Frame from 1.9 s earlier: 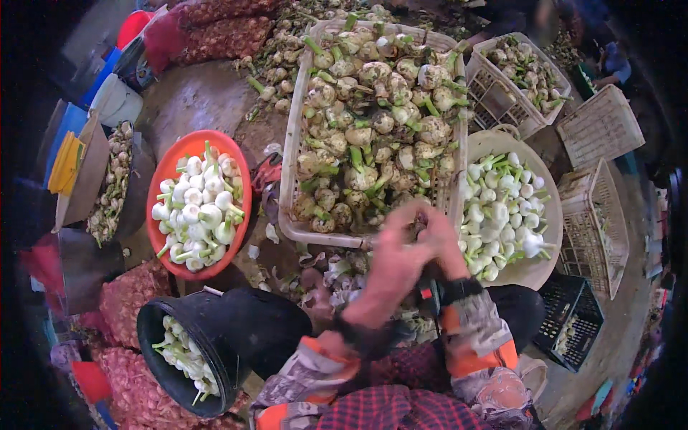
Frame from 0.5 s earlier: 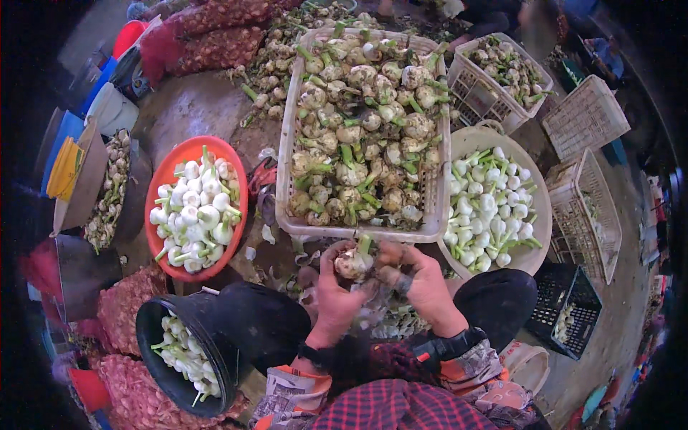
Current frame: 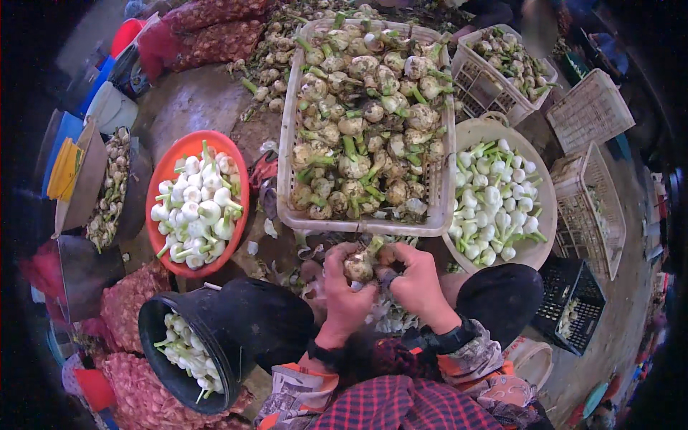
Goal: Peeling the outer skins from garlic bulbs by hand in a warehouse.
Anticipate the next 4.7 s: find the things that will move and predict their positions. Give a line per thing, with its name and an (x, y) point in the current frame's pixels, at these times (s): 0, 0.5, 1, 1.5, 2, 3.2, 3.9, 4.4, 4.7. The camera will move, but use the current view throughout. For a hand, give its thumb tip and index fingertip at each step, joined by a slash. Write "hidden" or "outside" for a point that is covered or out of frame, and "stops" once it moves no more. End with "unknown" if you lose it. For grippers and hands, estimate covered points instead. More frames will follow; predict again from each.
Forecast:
garlic bulb with short stem: (359, 266) (350, 267) (343, 263) (363, 264) (361, 284) (419, 239) hidden hidden hidden
left hand: (367, 280)/(352, 250) (335, 271)/(355, 255) (339, 248)/(350, 225) (336, 266)/(348, 236) (360, 298)/(367, 259) (355, 258)/(361, 249) (358, 246)/(351, 238) (358, 252)/(345, 229) (376, 268)/(369, 249)
right hand: (383, 276)/(376, 255) (375, 266)/(367, 248) (376, 255)/(368, 241) (403, 266)/(388, 245) (378, 288)/(379, 276) (432, 241)/(428, 223) (356, 240)/(354, 213) (356, 166)/(363, 148) (354, 159)/(356, 146)

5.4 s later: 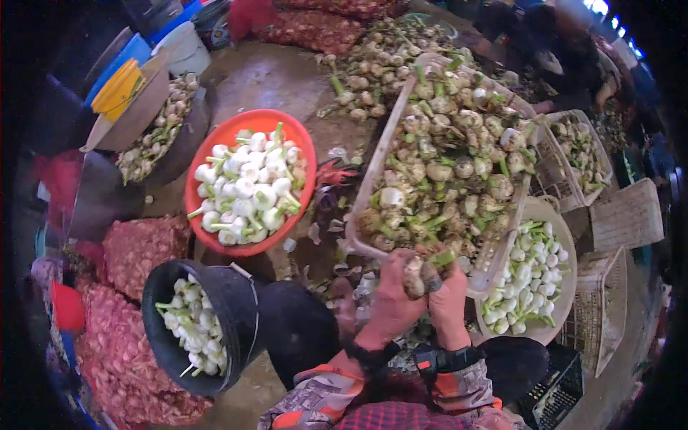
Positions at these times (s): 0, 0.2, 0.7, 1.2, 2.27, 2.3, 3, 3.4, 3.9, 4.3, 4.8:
large garlic bulb with thick stem: (416, 276) (412, 285) (380, 294) (385, 265) (409, 301) (410, 303) (406, 317) (425, 332) (424, 307) (423, 311) (439, 305)
left hand: (424, 288)/(406, 252) (421, 303)/(406, 262) (380, 305)/(391, 284) (384, 270)/(402, 261) (406, 312)/(414, 283) (405, 313)/(414, 284) (386, 311)/(409, 303) (413, 333)/(425, 310) (412, 307)/(414, 290) (408, 314)/(410, 307) (410, 310)/(415, 299)
right hand: (422, 265)/(427, 246) (421, 284)/(428, 258) (416, 290)/(416, 263) (429, 292)/(424, 274) (435, 315)/(439, 307) (436, 313)/(440, 307) (437, 328)/(436, 316) (444, 316)/(425, 303) (420, 333)/(428, 301) (411, 331)/(422, 308) (432, 319)/(446, 302)

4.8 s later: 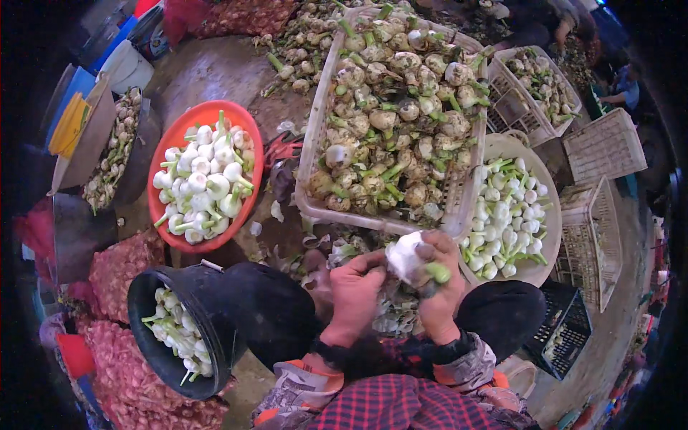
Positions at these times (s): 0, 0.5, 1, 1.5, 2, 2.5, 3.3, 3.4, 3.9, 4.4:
large garlic bulb with thick stem: (410, 257) (404, 258) (444, 230) (261, 172) hidden hidden hidden hidden hidden hidden
garlic bulb with long stem: hidden hidden hidden hidden hidden (378, 228) (367, 263) (368, 265) (350, 268) (357, 268)
left hand: (379, 268)/(383, 255) (388, 267)/(392, 268) (371, 266)/(368, 267) (370, 272)/(365, 269) (369, 270)/(367, 268) (385, 257)/(360, 220) (385, 273)/(362, 239) (386, 277)/(362, 240) (322, 252)/(354, 248) (325, 244)/(360, 241)
right hand: (402, 274)/(415, 252) (397, 280)/(405, 259) (477, 222)/(458, 213) (265, 153)/(255, 157) (421, 137)/(422, 109) (391, 203)/(384, 200) (372, 251)/(374, 228) (373, 256)/(376, 230) (382, 259)/(379, 235) (412, 255)/(405, 242)

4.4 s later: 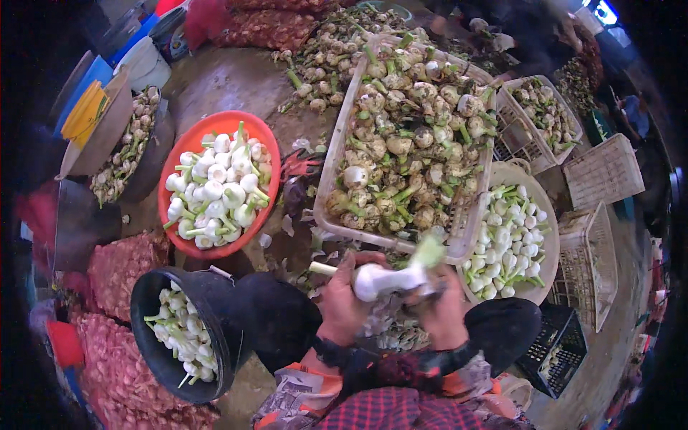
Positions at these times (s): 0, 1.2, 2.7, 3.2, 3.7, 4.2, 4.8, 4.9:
garlic bulb with long stem: (370, 282) (374, 296) hidden hidden hidden hidden hidden hidden
large garlic bulb with green stem: hidden hidden hidden (388, 271) (394, 290) (383, 300) (388, 285) (382, 283)
left hand: (342, 257)/(374, 257) (358, 255)/(398, 255) (374, 269)/(382, 265) (392, 271)/(389, 255) (404, 304)/(393, 260) (396, 314)/(381, 257) (390, 274)/(388, 262) (371, 267)/(377, 259)
right hand: (422, 271)/(415, 260) (403, 297)/(393, 278) (425, 223)/(424, 211) (422, 267)/(425, 240) (405, 280)/(407, 257) (408, 294)/(400, 261) (401, 292)/(400, 268) (415, 275)/(413, 256)

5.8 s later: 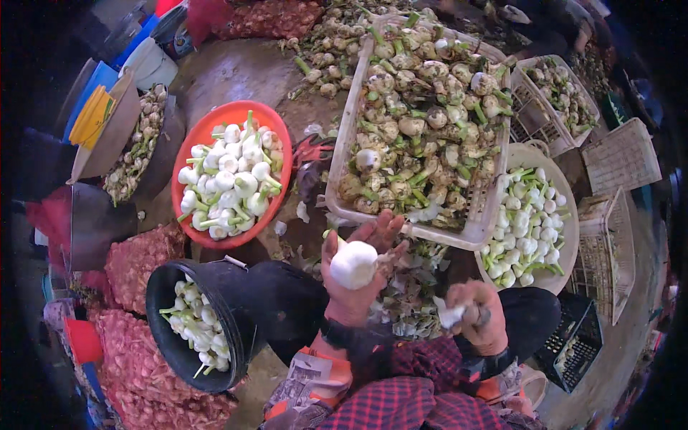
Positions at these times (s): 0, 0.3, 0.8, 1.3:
large garlic bulb with green stem: (354, 264) (369, 265) (369, 245) (198, 191)
left hand: (322, 232)/(373, 218) (343, 235)/(386, 227) (334, 230)/(359, 224) (168, 187)/(186, 170)
right hand: (449, 315)/(441, 307) (415, 288)/(413, 269) (417, 291)/(415, 280) (414, 228)/(402, 206)

